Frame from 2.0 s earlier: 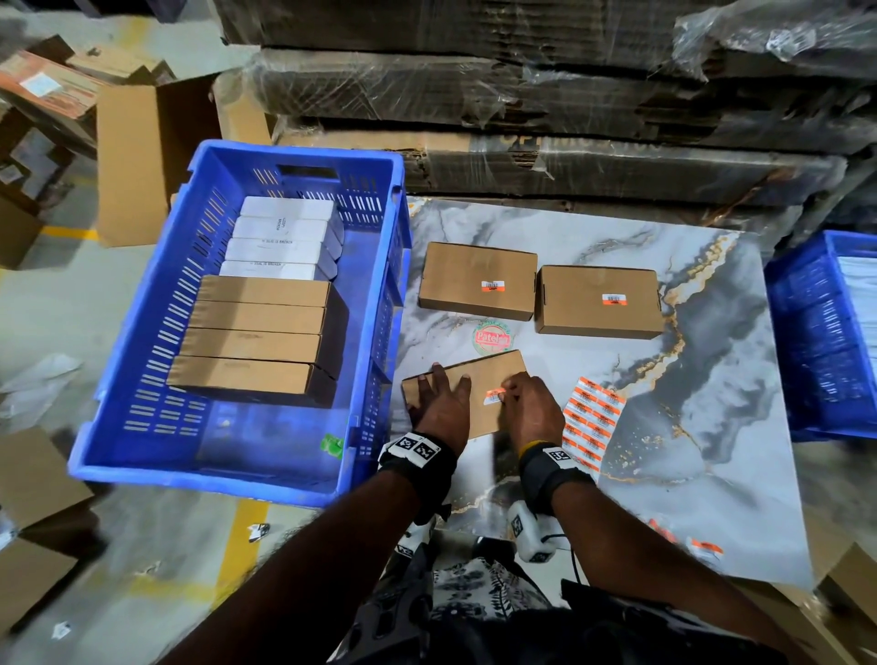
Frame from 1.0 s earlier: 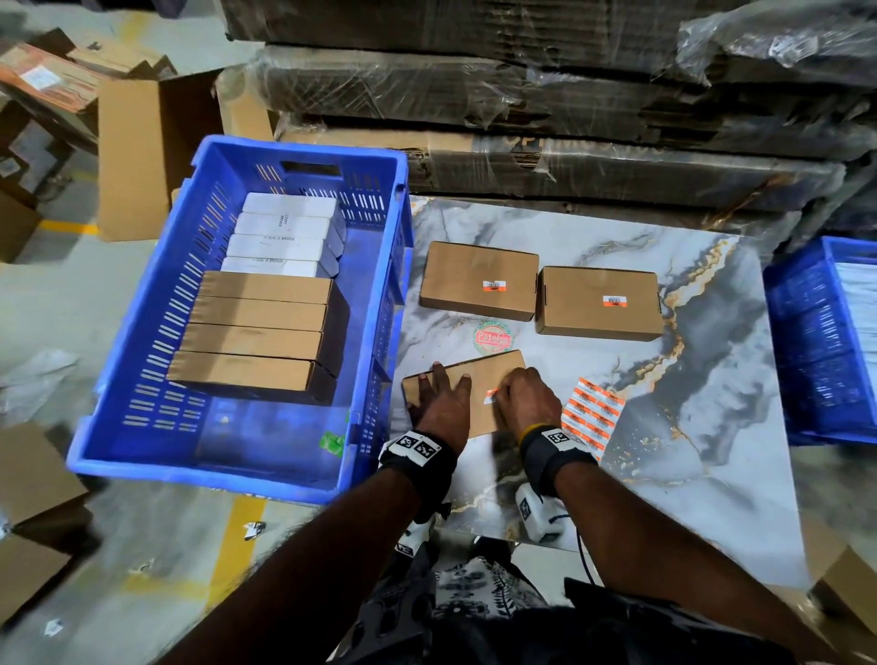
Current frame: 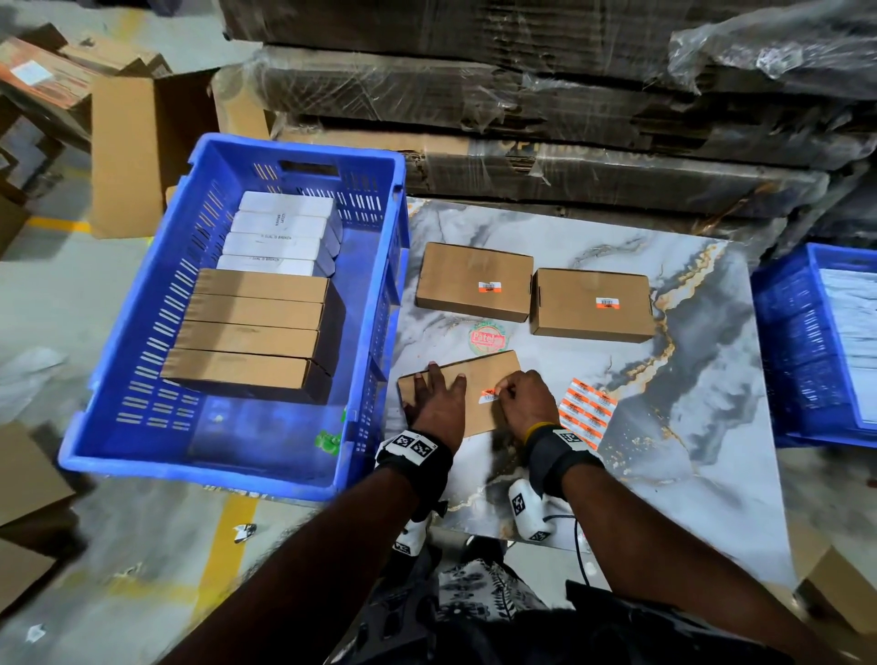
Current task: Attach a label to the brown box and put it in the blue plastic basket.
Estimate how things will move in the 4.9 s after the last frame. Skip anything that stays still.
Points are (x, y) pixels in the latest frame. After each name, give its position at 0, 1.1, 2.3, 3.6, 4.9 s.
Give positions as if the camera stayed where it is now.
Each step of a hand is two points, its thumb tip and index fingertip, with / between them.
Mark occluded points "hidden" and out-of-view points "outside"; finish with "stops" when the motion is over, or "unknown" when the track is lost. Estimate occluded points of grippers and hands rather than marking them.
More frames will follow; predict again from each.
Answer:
brown cardboard box: (460, 396) (468, 403) (490, 414) stops
sheet of orange and white labels: (584, 418) (584, 418) (581, 451) (630, 383) (618, 387)
small orange and white label: (489, 395) (621, 471) hidden hidden hidden
left hand: (446, 414)/(458, 374) (496, 430)/(501, 388) (554, 454)/(540, 429) (621, 391)/(637, 356) (610, 383)/(653, 336)
right hand: (502, 388)/(498, 392) (622, 467)/(628, 481) (680, 480)/(687, 489) (625, 390)/(626, 366) (619, 385)/(618, 371)

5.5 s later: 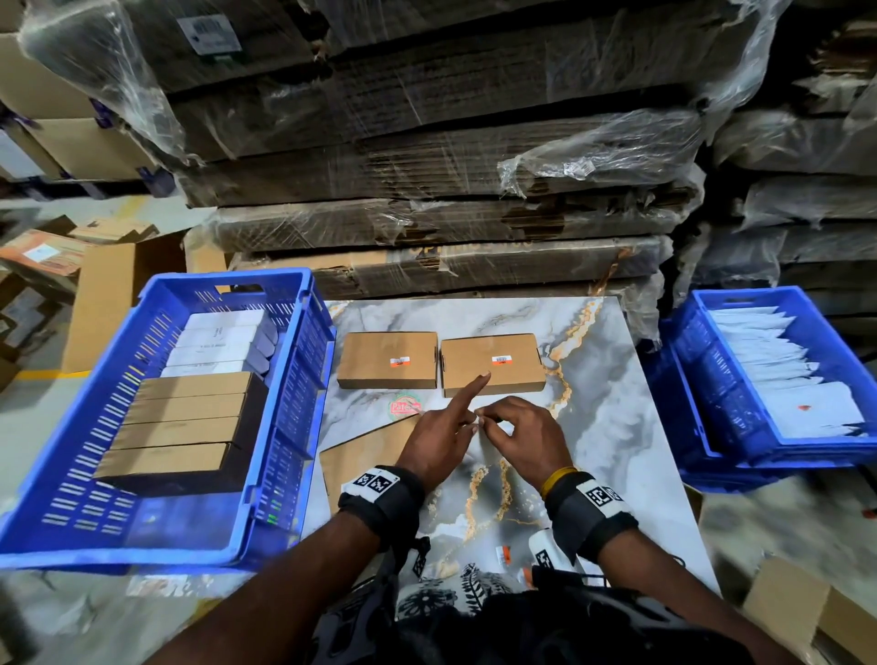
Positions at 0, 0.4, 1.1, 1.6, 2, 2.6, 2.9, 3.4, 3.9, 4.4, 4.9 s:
sheet of orange and white labels: (477, 421) (478, 429) (481, 451) (483, 453) (484, 457) (482, 463) (483, 463) (488, 463) (504, 469) (508, 470) (490, 490)
small orange and white label: hidden (485, 424) (491, 412) (486, 413) (486, 421) (485, 429) (485, 429) (490, 425) (506, 428) (511, 430) (498, 415)
left hand: (473, 425)/(487, 371) (466, 430)/(482, 383) (480, 415)/(482, 415) (477, 414)/(475, 426) (475, 421)/(478, 422) (477, 424)/(475, 430) (475, 424)/(474, 429) (480, 427)/(482, 434) (490, 433)/(494, 440) (491, 426)/(489, 444) (481, 449)/(477, 431)
right hand: (484, 419)/(478, 413) (476, 436)/(480, 427) (483, 424)/(489, 409) (482, 419)/(482, 409) (489, 422)/(486, 416) (489, 426)/(491, 425) (489, 429)/(493, 428) (495, 425)/(496, 424) (514, 428)/(512, 426) (519, 432)/(515, 429) (501, 419)/(507, 418)

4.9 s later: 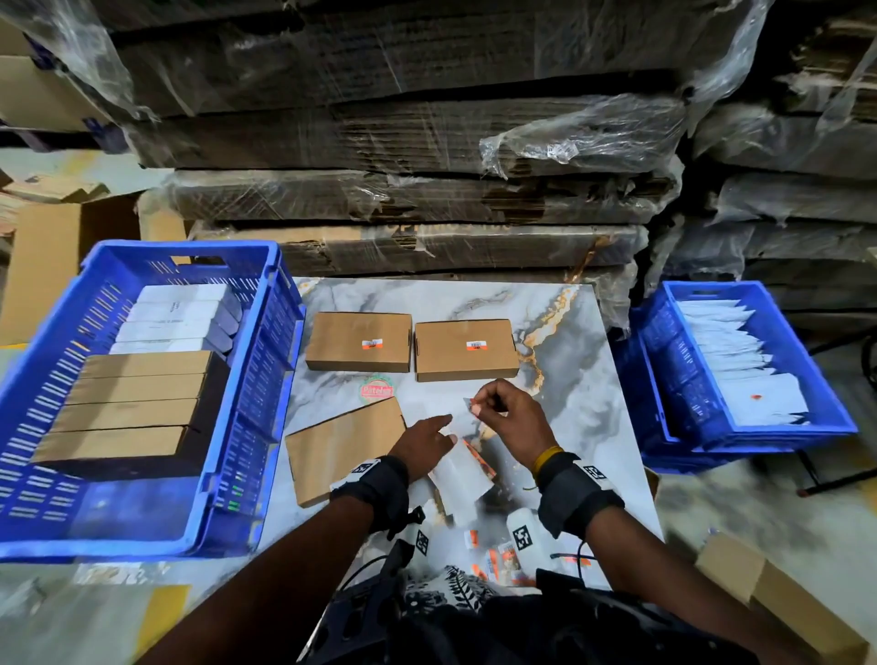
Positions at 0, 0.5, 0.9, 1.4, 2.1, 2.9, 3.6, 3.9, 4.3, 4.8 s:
brown cardboard box: (349, 447) (349, 447) (349, 447) (343, 450) (344, 452) (348, 449) (367, 404) (276, 353) (40, 443) (97, 469)
sheet of orange and white labels: (460, 476) (415, 525) stops
small orange and white label: (471, 403) (371, 448) (354, 438) (364, 439) (365, 443) (365, 445) (376, 410) (278, 368) (33, 473) hidden
left hand: (453, 435)/(449, 417) (358, 460)/(361, 454) (347, 444)/(342, 451) (357, 442)/(359, 449) (364, 439)/(362, 448) (341, 450)/(337, 441) (338, 397)/(292, 381) (215, 324)/(163, 291) outside (37, 477)/(43, 443)
right hand: (474, 407)/(481, 406) (378, 448)/(365, 446) (354, 448)/(339, 440) (374, 436)/(367, 415) (373, 438)/(374, 410) (392, 430)/(390, 402) (406, 396)/(428, 374) (331, 349)/(340, 291) (87, 441)/(98, 386) (142, 492)/(139, 434)

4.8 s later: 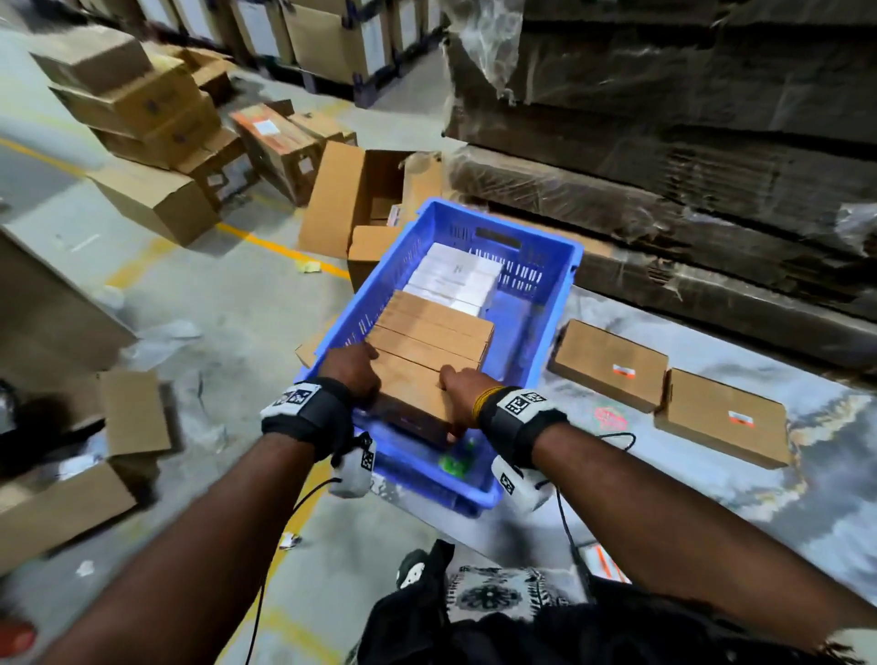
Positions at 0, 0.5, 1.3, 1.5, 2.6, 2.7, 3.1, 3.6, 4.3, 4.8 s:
brown cardboard box: (725, 418) (725, 418) (725, 418) (725, 418) (726, 414) (722, 424) (715, 431) (673, 429) (666, 433) (670, 440)
small orange and white barcode label: (740, 418) (740, 418) (740, 418) (740, 418) (740, 419) (735, 428) (732, 440) (697, 438) (692, 444) (696, 449)
left hand: (369, 381)/(371, 353) (366, 388)/(366, 367) (385, 385)/(380, 363) (458, 355)/(447, 336) (711, 426)/(676, 401) (708, 421)/(668, 405) (691, 421)/(652, 420) (659, 420)/(638, 407) (651, 427)/(633, 410) (658, 432)/(643, 417)
right hand: (449, 432)/(448, 379) (434, 399)/(428, 368) (443, 377)/(450, 366) (506, 344)/(505, 345) (751, 439)/(780, 431) (749, 442)/(794, 440) (742, 466)/(771, 443) (713, 458)/(726, 441) (718, 454)/(711, 446) (722, 457)/(716, 452)

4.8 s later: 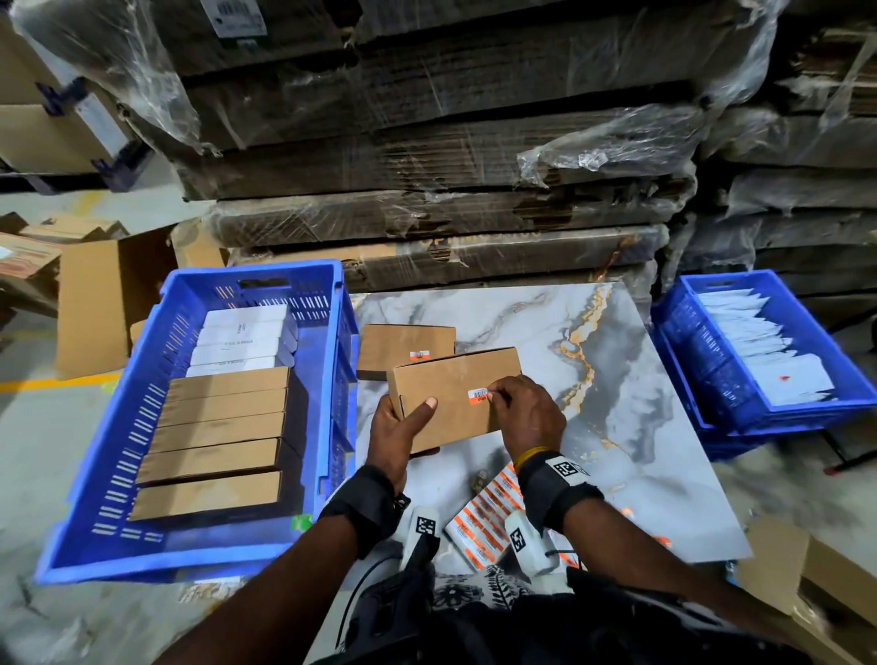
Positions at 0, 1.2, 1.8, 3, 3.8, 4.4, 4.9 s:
brown cardboard box: (458, 398) (460, 400) (476, 407) (480, 424) (482, 427) (475, 422) (473, 412)
small orange and white barcode label: (478, 395) (480, 401) (495, 411) (609, 493) hidden hidden hidden
left hand: (433, 400)/(422, 392) (435, 401)/(423, 392) (448, 406)/(436, 395) (435, 427)/(439, 411) (428, 443)/(433, 420) (422, 443)/(422, 419) (483, 476)/(476, 469)
right hand: (496, 392)/(492, 389) (493, 408)/(487, 395) (505, 409)/(505, 408) (608, 505)/(608, 502) (581, 504)/(581, 499) (513, 414)/(503, 415) (504, 471)/(509, 483)

